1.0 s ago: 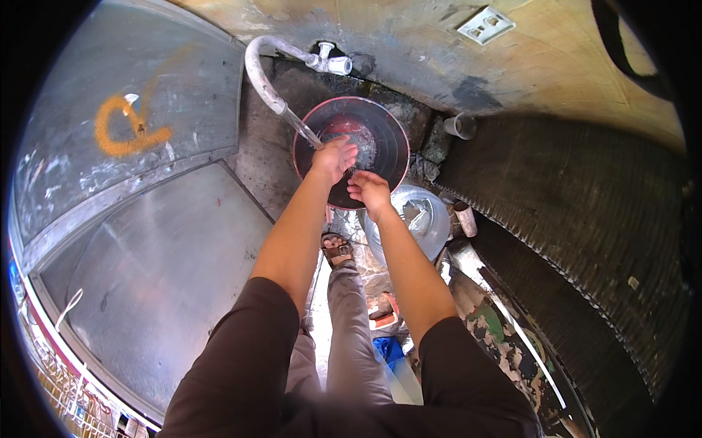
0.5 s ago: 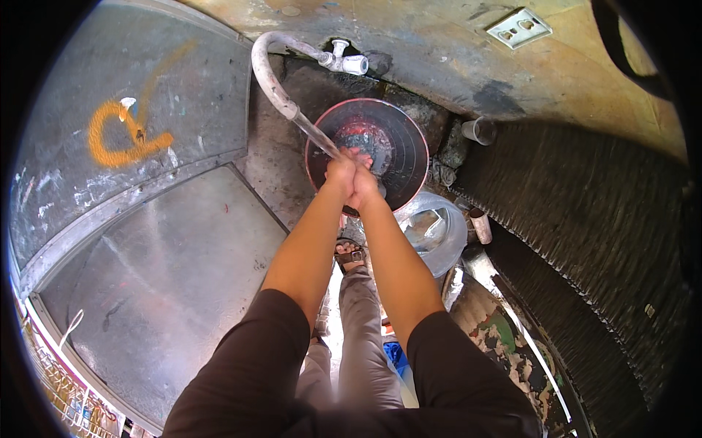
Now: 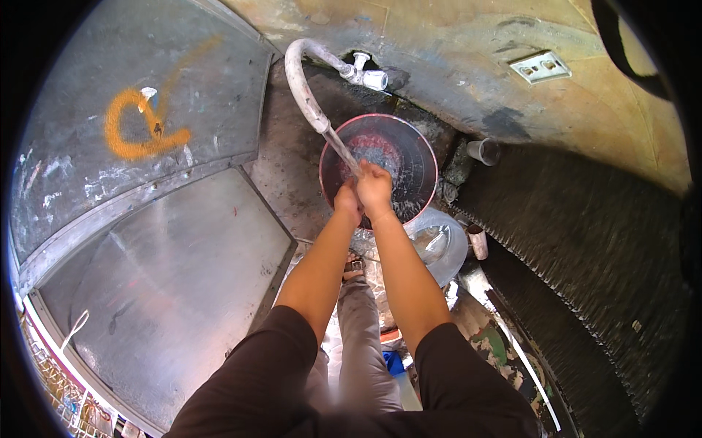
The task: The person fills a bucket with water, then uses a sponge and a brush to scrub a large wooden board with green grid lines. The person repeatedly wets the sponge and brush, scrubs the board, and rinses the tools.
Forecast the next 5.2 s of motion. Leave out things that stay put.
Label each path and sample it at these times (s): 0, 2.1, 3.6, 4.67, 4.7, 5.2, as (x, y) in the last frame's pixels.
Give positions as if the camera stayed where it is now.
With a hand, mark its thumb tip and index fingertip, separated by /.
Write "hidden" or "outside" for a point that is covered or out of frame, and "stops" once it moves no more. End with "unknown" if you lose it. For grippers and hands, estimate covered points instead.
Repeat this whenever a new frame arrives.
red paint-stained plastic bucket: (378, 170) (345, 243) (170, 398) (117, 411) (114, 409) (88, 394)
left hand: (352, 177)/(361, 176) (287, 408)/(289, 406) outside (129, 423)/(126, 419) (127, 422)/(125, 419) (100, 407)/(97, 404)
right hand: (360, 165)/(358, 168) (392, 281)/(389, 273) (179, 409)/(180, 407) (113, 417)/(115, 416) (111, 416)/(112, 415) (85, 399)/(86, 399)

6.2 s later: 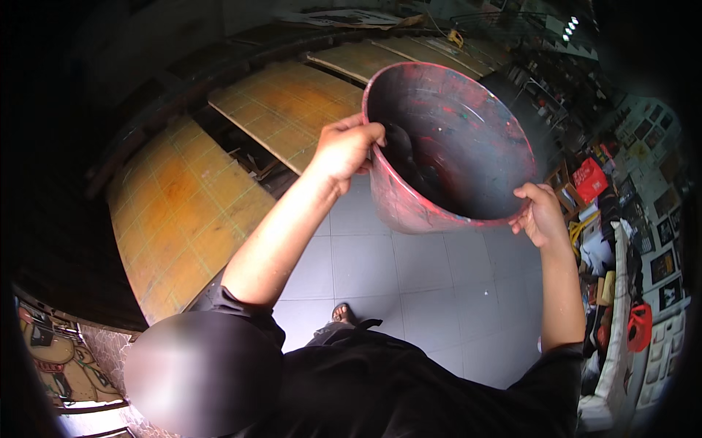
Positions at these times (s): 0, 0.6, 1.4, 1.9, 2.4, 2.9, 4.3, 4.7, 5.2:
red paint-stained plastic bucket: (448, 151) (376, 78) (366, 65) (363, 67) (370, 73) stops
blue-gray sponge: hidden hidden hidden hidden (345, 68) (333, 37) (323, 50) (322, 45) (386, 9)
left hand: (381, 137)/(384, 137) (339, 49)/(340, 57) (326, 55)/(328, 60) (330, 54)/(330, 57) (341, 30)/(313, 22) (371, 40)/(363, 38) (346, 45)/(339, 42) (339, 42)/(341, 31) (384, 12)/outside
right hand: (520, 188)/(517, 197) (441, 62)/(439, 72) (363, 59)/(360, 61) (358, 108)/(353, 113) (376, 51)/(355, 56) (374, 25)/(357, 24) (358, 39)/(346, 38) (366, 39)/(348, 33) (396, 13)/outside

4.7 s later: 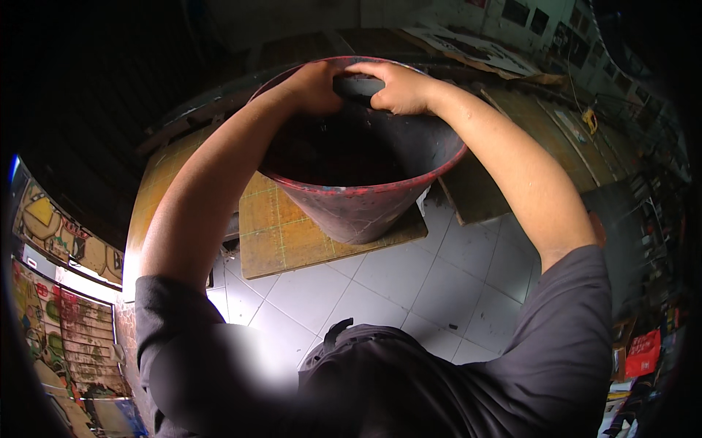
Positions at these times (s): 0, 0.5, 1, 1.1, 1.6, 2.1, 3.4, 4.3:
blue-gray sponge: (358, 87) (375, 56) (175, 241) (190, 248) (182, 204) (173, 298) (188, 196) (169, 235)
left hand: (330, 99)/(348, 77) (346, 58)/(326, 7) (164, 266)/(133, 243) (158, 278)/(136, 262) (147, 279)/(136, 267) (137, 268)/(129, 261) (154, 183)/(156, 178) (179, 160)/(183, 158)
right hand: (374, 99)/(351, 84) (357, 63)/(345, 24) (187, 251)/(173, 238) (199, 260)/(188, 249) (191, 198)/(180, 196) (185, 297)/(173, 300) (191, 204)/(185, 196) (168, 247)/(165, 234)

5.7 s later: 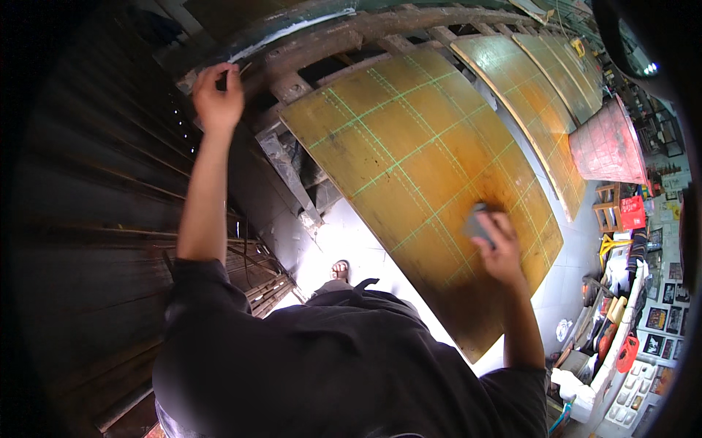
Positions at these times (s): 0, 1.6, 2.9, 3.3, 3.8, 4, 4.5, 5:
blue-gray sponge: (478, 223) (418, 184) (285, 104) (387, 235) (464, 343) (454, 331) (349, 125) (361, 145)
left hand: (245, 73)/(240, 70) (299, 108)/(282, 100) (287, 233)/(285, 228) (330, 285)/(326, 277) (399, 323)/(397, 311) (403, 309)/(401, 296) (427, 265)/(395, 255) (415, 262)/(387, 256)
right hand: (472, 239)/(475, 219) (427, 192)/(426, 187) (285, 105)/(287, 99) (392, 246)/(391, 236) (466, 349)/(467, 348) (457, 336)/(456, 332) (353, 125)/(351, 117) (367, 149)/(363, 140)

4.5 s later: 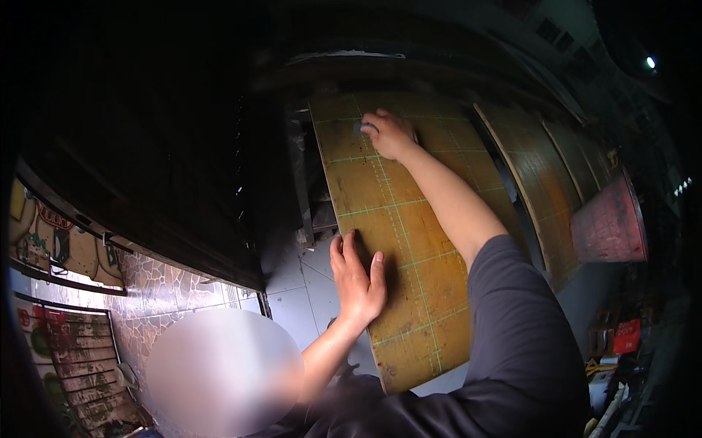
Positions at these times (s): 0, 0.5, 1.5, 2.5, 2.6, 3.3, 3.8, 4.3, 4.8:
blue-gray sponge: (362, 128) (363, 142) (400, 197) (488, 323) (488, 323) (453, 203) (506, 282) (485, 172) (503, 285)
left hand: (377, 256)/(349, 232) (365, 245)/(341, 227) (383, 308)/(334, 296) (369, 299)/(329, 288) (364, 299)/(329, 288) (373, 296)/(324, 291) (364, 293)/(325, 292) (365, 300)/(318, 295) (371, 292)/(332, 302)
right hand: (365, 128)/(366, 123) (366, 146)/(366, 141) (406, 195)/(401, 186) (490, 327)/(489, 320) (491, 327)/(490, 321) (457, 210)/(456, 203) (511, 285)/(510, 276) (490, 175)/(490, 171) (493, 300)/(494, 291)

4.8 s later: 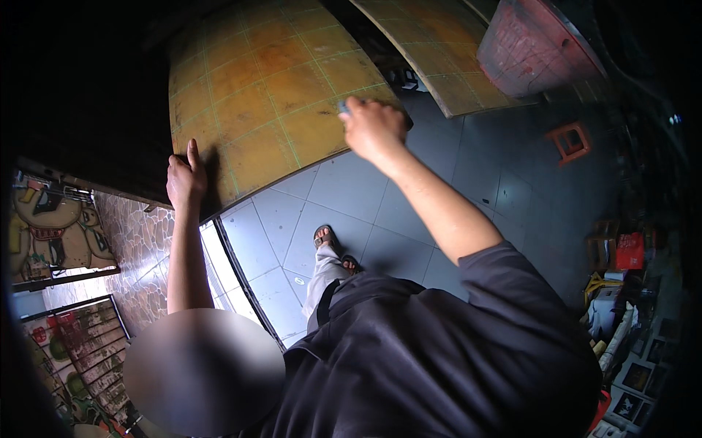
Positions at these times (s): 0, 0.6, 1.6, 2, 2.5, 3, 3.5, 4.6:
blue-gray sponge: (346, 107) (423, 106) (194, 181) (188, 142) (191, 94) (189, 55) hidden outside
left hand: (192, 141)/(181, 165) (188, 135)/(182, 155) (150, 178)/(201, 159) unknown
right hand: (333, 124)/(339, 118) (425, 105)/(429, 101) (193, 183)/(201, 173) (186, 143)/(193, 134) (188, 89)/(198, 84) (185, 54)/(194, 51) (275, 6)/(284, 9) outside/(313, 2)

